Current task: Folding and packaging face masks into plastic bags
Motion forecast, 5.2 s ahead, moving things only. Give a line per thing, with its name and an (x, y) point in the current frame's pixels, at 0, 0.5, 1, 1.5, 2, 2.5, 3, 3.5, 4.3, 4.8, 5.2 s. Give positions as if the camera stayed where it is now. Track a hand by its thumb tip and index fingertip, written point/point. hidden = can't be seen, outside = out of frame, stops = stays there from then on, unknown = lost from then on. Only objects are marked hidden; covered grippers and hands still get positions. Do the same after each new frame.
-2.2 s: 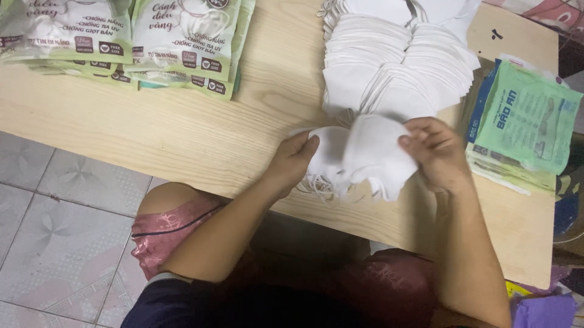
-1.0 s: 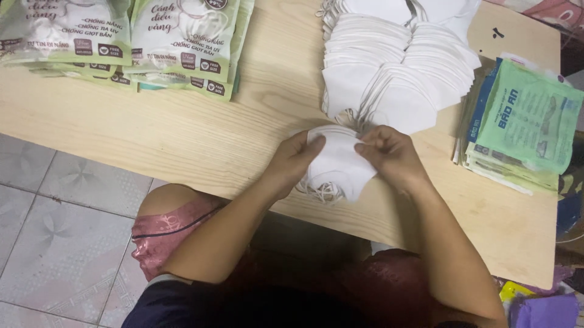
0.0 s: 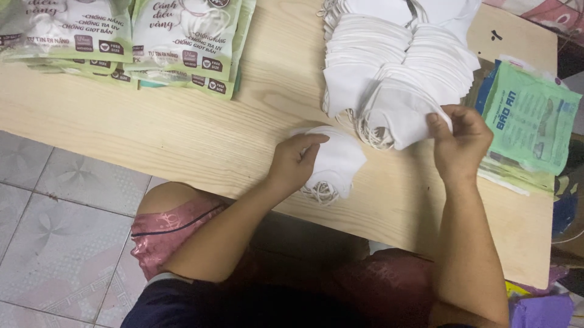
small stack of white face masks: (334, 162) (321, 168) (331, 169) (323, 163) (325, 170) (328, 166) (337, 166) (340, 165) (334, 166) (334, 168) (326, 165)
white face mask: (403, 113) (357, 158) (348, 166) (385, 150) (357, 146) (377, 153) (346, 159) hidden hidden hidden hidden
white face mask: hidden hidden hidden hidden hidden hidden hidden (402, 106) (409, 125) (345, 160) (375, 145)
left hand: (317, 145)/(326, 139) (321, 123)/(334, 135) (321, 138)/(324, 142) (310, 128)/(321, 138) (324, 136)/(325, 140) (322, 139)/(332, 135) (330, 137)/(336, 143) (322, 139)/(331, 138) (318, 140)/(327, 139) (318, 136)/(325, 134) (317, 135)/(324, 135)
right hand: (433, 114)/(443, 110) (378, 140)/(383, 128) (366, 151)/(370, 140) (411, 132)/(418, 126) (370, 138)/(371, 135) (399, 136)/(405, 130) (364, 141)/(366, 136) (408, 124)/(437, 104) (427, 129)/(440, 122) (368, 150)/(370, 143) (393, 134)/(393, 129)

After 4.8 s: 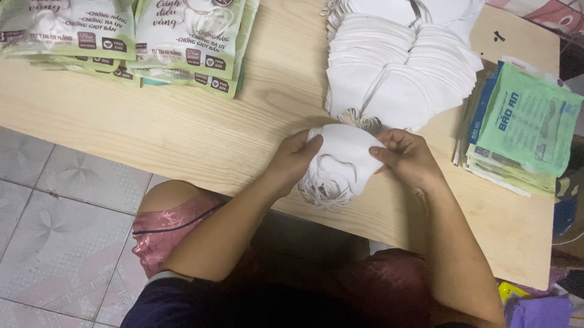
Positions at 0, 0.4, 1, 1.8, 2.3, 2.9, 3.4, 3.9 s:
white face mask: (347, 159) (377, 145) hidden hidden hidden hidden hidden hidden
white face mask: hidden hidden (399, 105) (417, 107) (386, 145) (391, 133) (350, 157) (289, 96)
left hand: (320, 135)/(327, 133) (319, 134)/(326, 134) (323, 149)/(320, 117) (323, 152)/(333, 148) (316, 122)/(333, 142) (322, 137)/(329, 131) (325, 136)/(337, 127) (249, 93)/(265, 87)
right hand: (369, 150)/(372, 142) (395, 134)/(395, 128) (405, 123)/(427, 108) (459, 109)/(460, 110) (423, 129)/(423, 125) (424, 128)/(426, 124) (377, 137)/(378, 133) (335, 159)/(352, 135)

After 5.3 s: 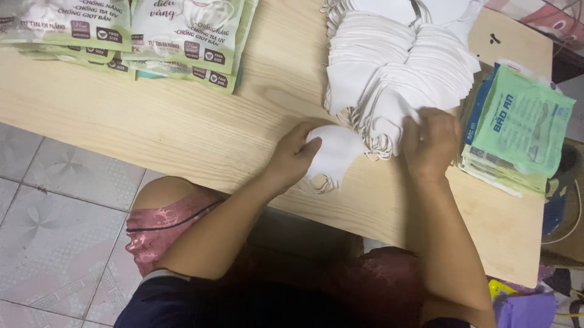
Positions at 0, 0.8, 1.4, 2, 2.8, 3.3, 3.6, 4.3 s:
white face mask: (391, 118) (346, 159) hidden hidden hidden hidden hidden hidden
white face mask: hidden hidden (395, 114) (383, 139) hidden hidden hidden hidden
white face mask: hidden hidden hidden hidden (392, 112) (391, 123) (383, 140) hidden
left hand: (318, 134)/(323, 125) (324, 128)/(336, 145) (325, 141)/(336, 141) (315, 136)/(322, 134) (324, 135)/(332, 135) (322, 137)/(328, 133) (315, 135)/(322, 131) (325, 136)/(331, 132)
right hand: (407, 116)/(418, 113) (352, 151)/(359, 145) (397, 128)/(424, 100) (413, 125)/(420, 122) (399, 127)/(421, 104) (406, 126)/(418, 119) (390, 140)/(402, 130) (375, 129)/(382, 128)

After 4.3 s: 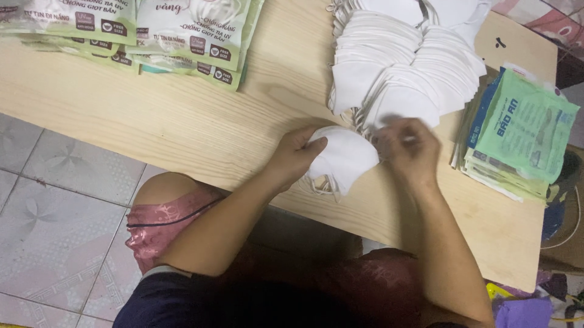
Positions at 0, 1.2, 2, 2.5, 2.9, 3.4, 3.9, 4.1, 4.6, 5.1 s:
small stack of white face masks: (340, 159) (339, 159) (341, 160) (342, 162) (342, 161) (328, 158) (337, 159) stops
white face mask: (403, 106) (403, 118) hidden hidden hidden hidden hidden hidden hidden hidden
white face mask: hidden hidden hidden (394, 116) (392, 117) (380, 146) hidden hidden hidden hidden
white face mask: hidden hidden hidden hidden hidden hidden hidden (393, 115) (395, 119) (408, 116)
right hand: (380, 129)/(386, 129) (435, 118)/(444, 120) (385, 125)/(388, 125) (407, 126)/(430, 108) (420, 121)/(427, 118) (400, 130)/(406, 125) (367, 139)/(370, 136) (402, 128)/(421, 113) (412, 124)/(426, 118) (429, 119)/(445, 115)

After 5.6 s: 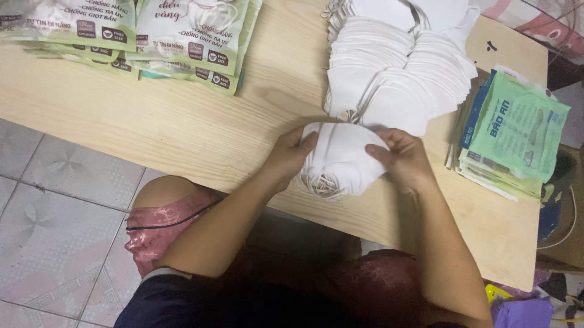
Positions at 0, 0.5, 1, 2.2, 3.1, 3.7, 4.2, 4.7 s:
small stack of white face masks: (336, 161) (327, 160) (336, 159) (335, 159) (352, 147) (335, 165) (341, 158) (344, 171)
white face mask: (350, 157) (365, 136) (345, 157) hidden hidden hidden hidden hidden
left hand: (317, 131)/(321, 127) (321, 133)/(323, 128) (320, 128)/(321, 126) (324, 138)/(323, 129) (323, 122)/(330, 119) (328, 144)/(323, 107) (327, 141)/(331, 133) (345, 170)/(345, 115)
right hand: (364, 144)/(369, 133) (386, 128)/(387, 123) (359, 141)/(360, 138) (360, 144)/(365, 130) (332, 179)/(354, 139) (333, 155)/(338, 141) (365, 160)/(362, 147) (351, 179)/(369, 126)

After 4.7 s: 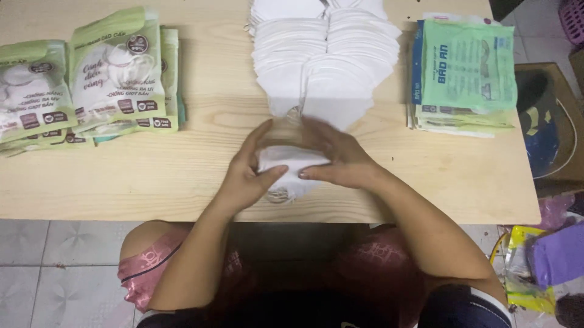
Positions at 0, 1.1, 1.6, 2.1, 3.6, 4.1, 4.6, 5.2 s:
small stack of white face masks: (290, 171) (275, 184) (275, 183) (273, 185) (274, 184) stops
left hand: (289, 170)/(271, 121) (243, 137)/(269, 153) (248, 138)/(270, 155) (246, 138)/(265, 153) (241, 129)/(263, 144) (246, 135)/(274, 152) (247, 136)/(274, 149) (247, 133)/(272, 146)
right hand: (299, 176)/(303, 121) (290, 188)/(286, 170) (287, 182)/(283, 155) (282, 191)/(274, 173) (288, 177)/(277, 166) (290, 175)/(278, 160) (286, 177)/(278, 151) (285, 177)/(277, 149)

